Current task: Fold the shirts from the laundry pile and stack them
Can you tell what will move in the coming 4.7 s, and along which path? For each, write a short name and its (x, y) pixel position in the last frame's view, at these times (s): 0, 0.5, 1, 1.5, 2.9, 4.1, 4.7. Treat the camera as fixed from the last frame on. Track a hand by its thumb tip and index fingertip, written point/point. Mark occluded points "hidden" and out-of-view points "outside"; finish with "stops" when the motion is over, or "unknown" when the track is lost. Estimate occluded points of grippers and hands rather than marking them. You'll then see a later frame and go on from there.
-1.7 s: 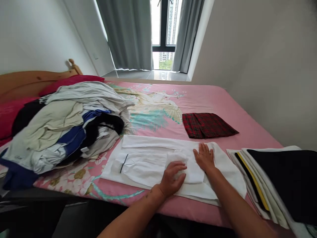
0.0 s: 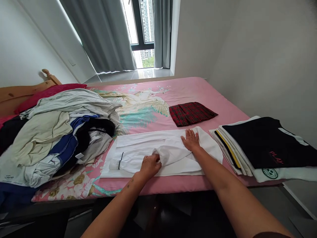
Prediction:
left hand: (160, 161)/(160, 162) (161, 162)/(161, 160) (162, 160)/(162, 157) (158, 166)/(161, 163) (132, 203)/(133, 206) (151, 219)/(151, 221) (155, 218)/(149, 204)
right hand: (182, 136)/(187, 130) (177, 135)/(179, 130) unknown

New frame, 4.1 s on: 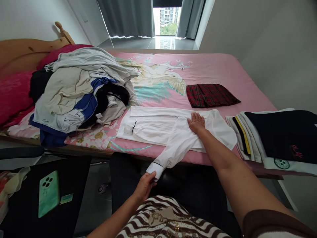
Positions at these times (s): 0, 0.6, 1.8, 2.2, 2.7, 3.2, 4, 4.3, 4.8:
left hand: (156, 172)/(156, 175) (158, 174)/(154, 164) (145, 159)/(141, 156) (150, 146)/(149, 140) (161, 181)/(168, 184) (177, 193)/(182, 197) (146, 120)/(145, 117) (139, 102)/(137, 105) (134, 109)/(134, 110)

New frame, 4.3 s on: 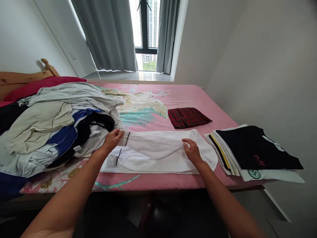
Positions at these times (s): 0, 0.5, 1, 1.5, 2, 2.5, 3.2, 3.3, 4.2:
left hand: (125, 132)/(124, 134) (120, 138)/(120, 138) unknown
right hand: (184, 143)/(182, 140) (170, 142)/(168, 139) (166, 147)/(163, 144) (157, 141)/(154, 138) (169, 142)/(176, 137) (179, 135)/(176, 133) (179, 133)/(178, 132) (175, 132)/(174, 129) (163, 138)/(168, 132)

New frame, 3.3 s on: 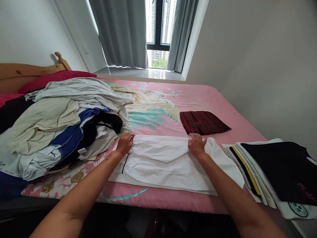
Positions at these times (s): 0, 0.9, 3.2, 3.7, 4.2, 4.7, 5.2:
white long-sleeved shirt with black trim: (169, 163) (168, 161) (172, 167) (175, 167) (177, 167) (181, 168) (180, 169)
left hand: (132, 137)/(135, 136) (149, 153)/(145, 141) unknown
right hand: (190, 139)/(188, 135) (176, 144)/(180, 137) (120, 153)/(126, 145) (124, 148)/(129, 142) (139, 148)/(139, 140) (149, 147)/(141, 142) (138, 147)/(143, 138)

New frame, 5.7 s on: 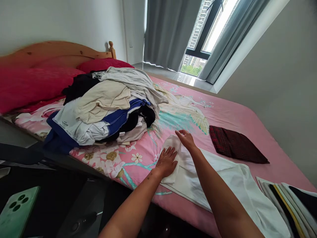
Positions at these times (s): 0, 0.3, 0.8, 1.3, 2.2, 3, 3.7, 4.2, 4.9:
white long-sleeved shirt with black trim: (213, 184) (210, 182) (207, 180) (209, 181) (215, 183) (217, 183) (216, 182) (222, 186) (223, 189)
left hand: (177, 162)/(178, 152) (177, 162)/(178, 153) (177, 163)/(178, 153) (178, 164)/(178, 153) (177, 165)/(180, 153) (180, 161)/(180, 152) (177, 168)/(176, 157) (177, 182)/(175, 166) (170, 163)/(171, 161)
right hand: (176, 131)/(177, 133) (165, 136)/(170, 139) (166, 140)/(169, 141) (169, 137)/(171, 139) (171, 157)/(169, 152) (175, 182)/(174, 183) (189, 212)/(183, 207) (178, 217)/(172, 204) (150, 196)/(149, 184)

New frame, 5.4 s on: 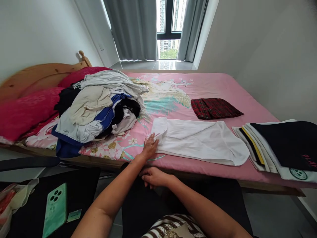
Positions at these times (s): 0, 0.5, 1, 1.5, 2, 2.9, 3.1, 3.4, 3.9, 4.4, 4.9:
white long-sleeved shirt with black trim: (195, 141) (194, 141) (193, 141) (195, 140) (189, 135) (189, 136) (193, 135) (192, 135) (193, 135) (190, 136) (193, 135)
right hand: (143, 179)/(138, 175) (161, 155)/(161, 160) (160, 133)/(158, 133) (152, 132)/(155, 125) (190, 141)/(189, 136) (227, 150)/(223, 147) (237, 148)/(231, 144) (234, 153)/(228, 148) (243, 157)/(239, 151) (227, 156)/(237, 146) (232, 162)/(230, 152)

